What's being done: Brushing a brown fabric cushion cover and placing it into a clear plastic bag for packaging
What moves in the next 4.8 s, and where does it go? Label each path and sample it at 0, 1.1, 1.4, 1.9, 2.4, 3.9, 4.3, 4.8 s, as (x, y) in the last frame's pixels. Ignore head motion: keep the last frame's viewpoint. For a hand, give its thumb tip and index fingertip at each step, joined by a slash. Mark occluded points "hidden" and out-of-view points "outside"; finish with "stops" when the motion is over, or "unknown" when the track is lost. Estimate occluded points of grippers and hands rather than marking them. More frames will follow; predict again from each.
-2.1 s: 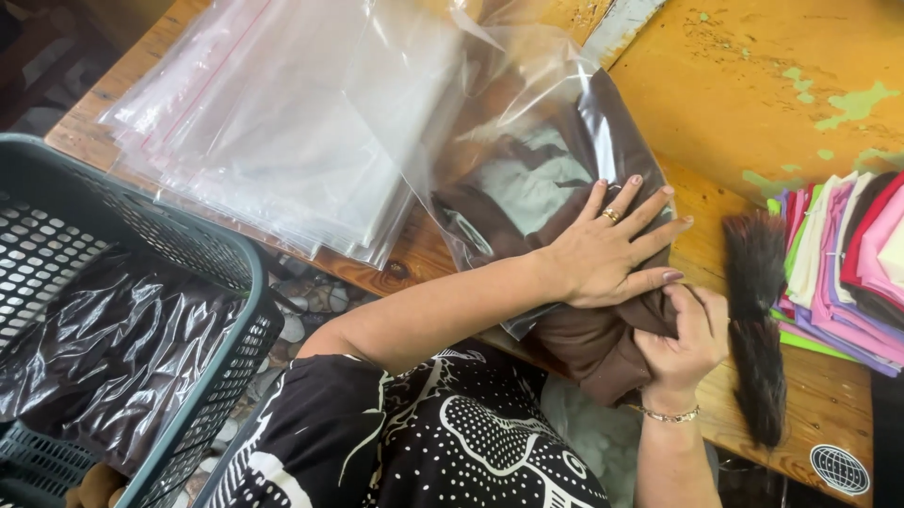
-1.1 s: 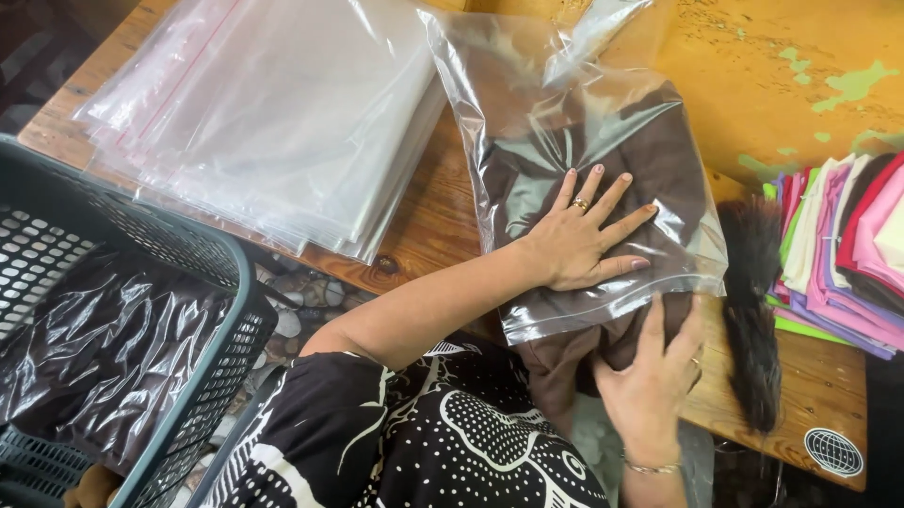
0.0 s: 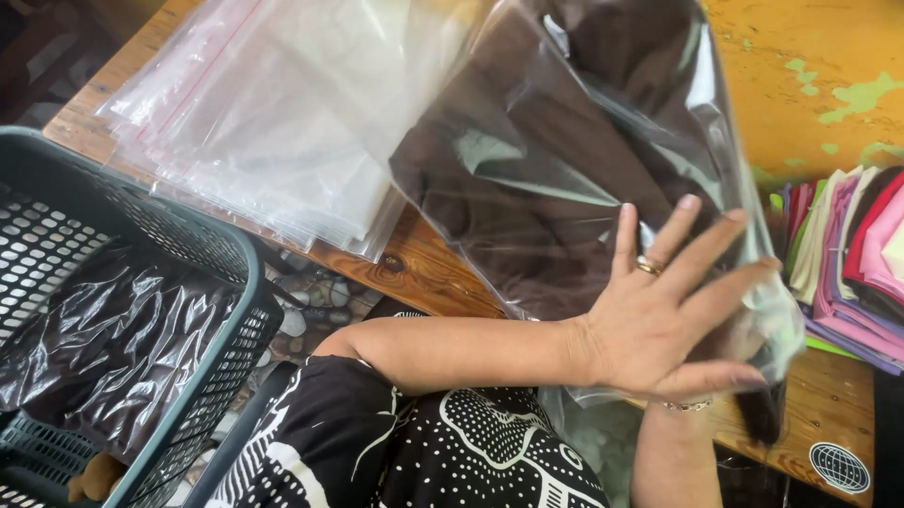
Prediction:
brown fabric cushion cover: (579, 176) (604, 235) (591, 229) (565, 210) (570, 205) (526, 239) stops
clear plastic zip bag: (586, 183) (625, 256) (598, 243) (586, 231) (592, 239) (539, 243) stops
left hand: (755, 382)/(769, 265) (696, 350)/(717, 257) (626, 319)/(628, 233) (606, 311)/(598, 221) (637, 328)/(628, 237) (635, 250)/(636, 187) (608, 238)/(616, 184) (614, 243)/(628, 175)
right hand: (667, 280)/(693, 253) (709, 300)/(732, 280) (596, 345)/(629, 310) (598, 289)/(633, 252) (625, 292)/(636, 290) (601, 343)/(643, 304) (607, 354)/(633, 284) (697, 219)/(686, 202)

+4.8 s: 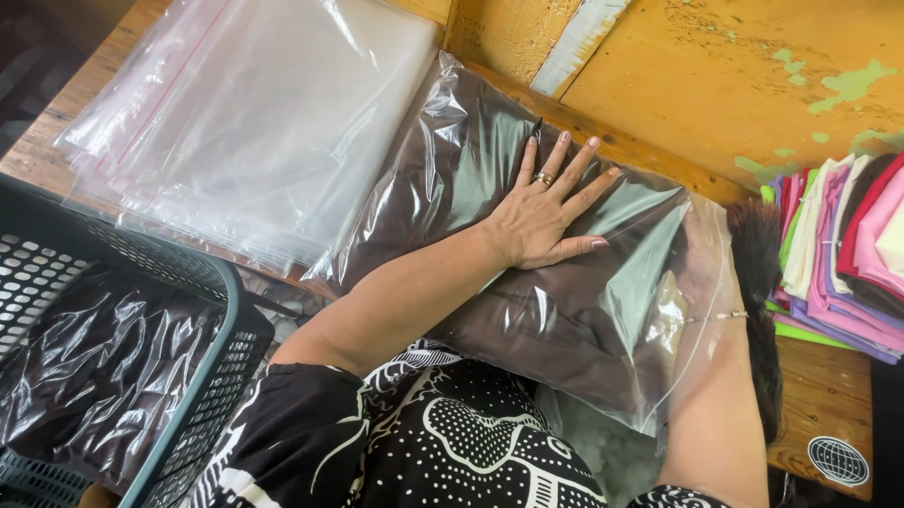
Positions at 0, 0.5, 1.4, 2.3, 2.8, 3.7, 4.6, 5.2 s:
brown fabric cushion cover: (516, 240) (529, 238) (529, 235) (512, 232) (517, 234) (509, 230) (546, 242) (572, 259)
clear plastic zip bag: (530, 243) (543, 239) (543, 236) (532, 236) (531, 237) (526, 234) (557, 245) (584, 262)
left hand: (604, 242)/(616, 171) (617, 249)/(623, 176) (614, 243)/(616, 178) (615, 244)/(613, 175) (613, 238)/(607, 177) (614, 247)/(612, 178) (627, 149)/(627, 118) (611, 179)/(606, 127)
right hand: (689, 213)/(678, 194) (667, 206)/(700, 216) (676, 221)/(688, 210) (646, 371)/(653, 324) (618, 360)/(599, 366) (759, 379)/(732, 336) (602, 292)/(632, 254) (641, 190)/(665, 172)

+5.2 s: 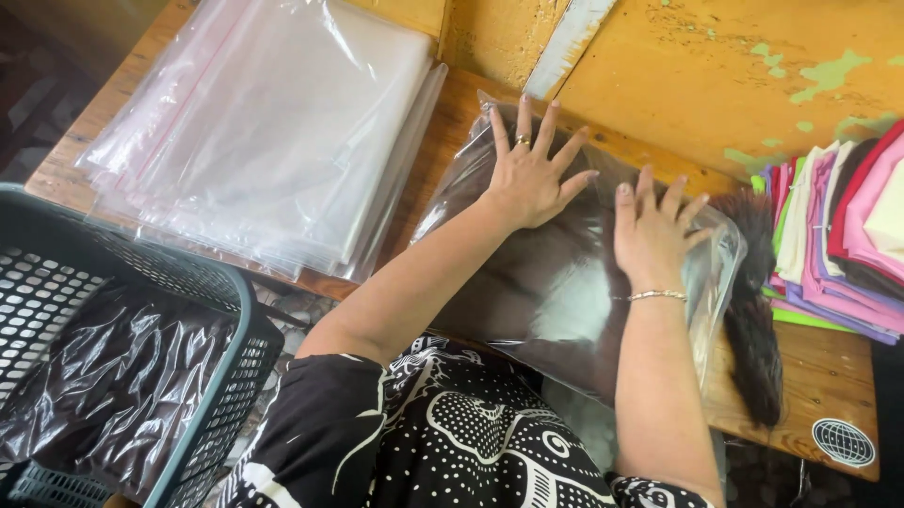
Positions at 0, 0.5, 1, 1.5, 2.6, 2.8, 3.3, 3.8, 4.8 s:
brown fabric cushion cover: (565, 254) (570, 247) (574, 250) (571, 243) (571, 251) (570, 252) (573, 255) (544, 235) (538, 236)
clear plastic zip bag: (576, 257) (581, 249) (583, 252) (581, 246) (578, 254) (577, 255) (578, 255) (550, 235) (551, 235)
left hand: (597, 175)/(590, 126) (584, 176)/(567, 139) (582, 176)/(565, 137) (583, 176)/(567, 134) (580, 175)/(565, 133) (580, 174)/(566, 133) (582, 176)/(566, 132) (597, 171)/(594, 118) (609, 191)/(614, 142)
right hand: (626, 184)/(650, 166) (597, 185)/(629, 168) (594, 184)/(627, 165) (597, 182)/(629, 164) (726, 242)/(726, 272) (709, 241)/(709, 281) (703, 246)/(715, 250) (621, 192)/(626, 193) (592, 184)/(598, 188)

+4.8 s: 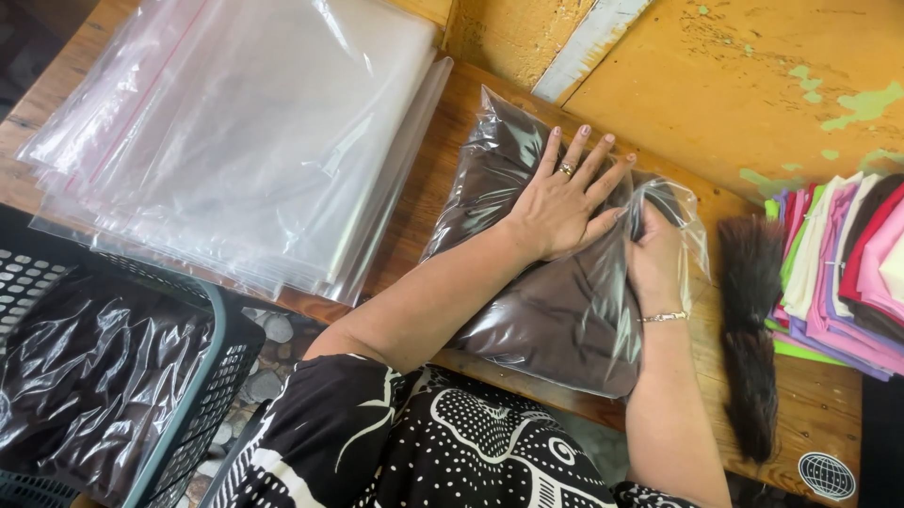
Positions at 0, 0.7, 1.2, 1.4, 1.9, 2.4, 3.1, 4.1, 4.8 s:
brown fabric cushion cover: (544, 254) (566, 253) (575, 254) (566, 253) (569, 259) (574, 261) (576, 250) (567, 251) (574, 243)
clear plastic zip bag: (558, 254) (580, 256) (589, 258) (582, 258) (586, 264) (590, 267) (593, 256) (581, 254) (588, 247)
left hand: (624, 213)/(633, 158) (619, 221)/(605, 147) (615, 233)/(608, 158) (598, 199)/(601, 151) (583, 211)/(594, 158) (589, 213)/(597, 162) (642, 231)/(618, 167) (578, 238)/(578, 192) (583, 240)/(584, 192)
right hand: (606, 204)/(611, 207) (718, 220)/(741, 222) (627, 222)/(673, 182) (578, 236)/(617, 204) (561, 252)/(604, 216) (572, 254)/(612, 221) (573, 248)/(616, 201) (598, 287)/(641, 255) (602, 284)/(647, 249)

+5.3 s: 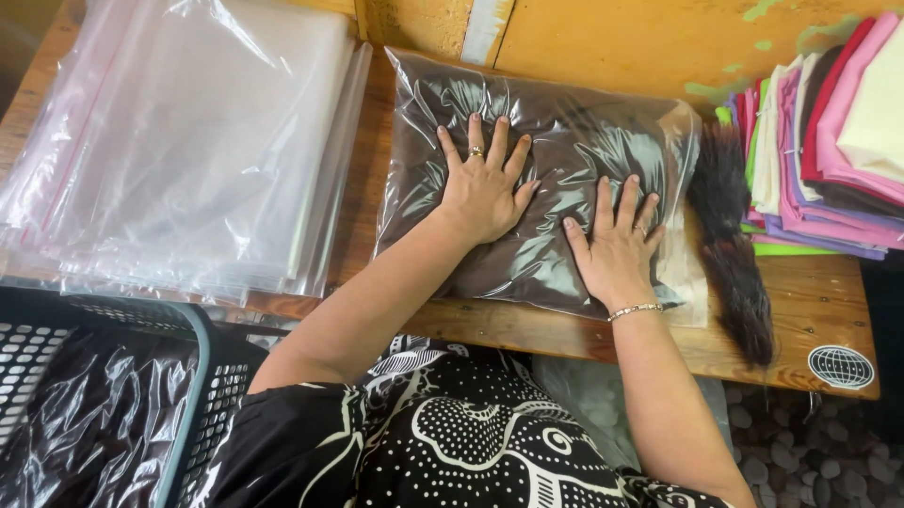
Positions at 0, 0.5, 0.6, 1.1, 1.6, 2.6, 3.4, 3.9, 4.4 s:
brown fabric cushion cover: (525, 190) (503, 251) (504, 251) (507, 242) (506, 246) (483, 196) (468, 206) (472, 211) (468, 216)
clear plastic zip bag: (540, 190) (514, 252) (516, 251) (518, 242) (515, 246) (498, 198) (477, 206) (482, 212) (476, 218)
left hand: (536, 184)/(526, 139) (485, 234)/(496, 183) (563, 200)/(546, 148) (580, 175)/(559, 129) (579, 198)/(560, 147) (551, 121)/(510, 71) (621, 153)/(604, 98) (602, 181)/(597, 124) (603, 177)/(594, 123)
right hand: (565, 222)/(605, 181) (612, 276)/(637, 221) (604, 240)/(636, 188) (567, 195)/(603, 155) (567, 212)/(604, 169) (579, 165)/(622, 123) (628, 168)/(632, 174) (617, 157)/(625, 149) (644, 146)/(650, 141)

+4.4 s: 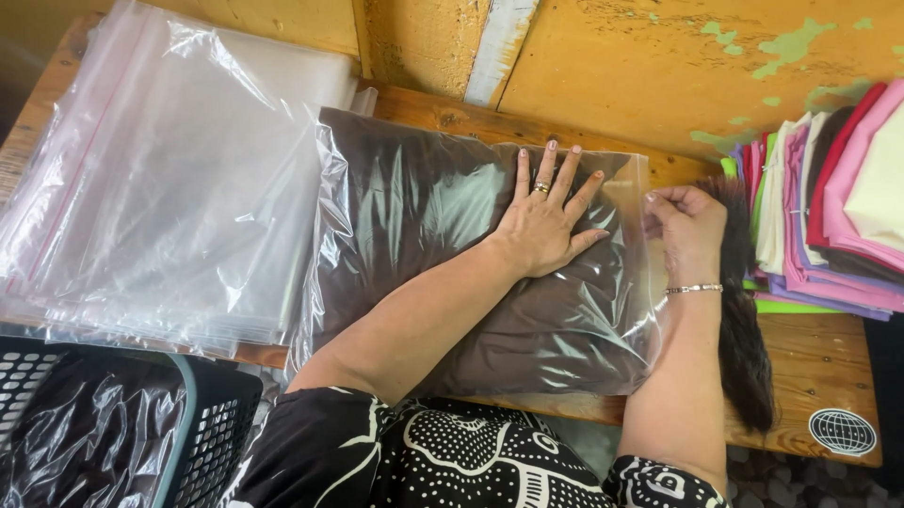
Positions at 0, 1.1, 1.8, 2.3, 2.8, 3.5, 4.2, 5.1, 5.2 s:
left hand: (608, 234)/(600, 176) (629, 256)/(627, 184) (617, 267)/(601, 206) (616, 285)/(608, 220) (627, 277)/(616, 207) (626, 223)/(636, 188) (615, 196)/(615, 198) stops
right hand: (650, 197)/(656, 191) (681, 157)/(615, 145) (626, 223)/(629, 228) (633, 181)/(647, 166) (640, 173)/(643, 169) (626, 193)/(630, 189) (610, 206)/(624, 201) (611, 206)/(618, 210) (613, 206)/(619, 211)

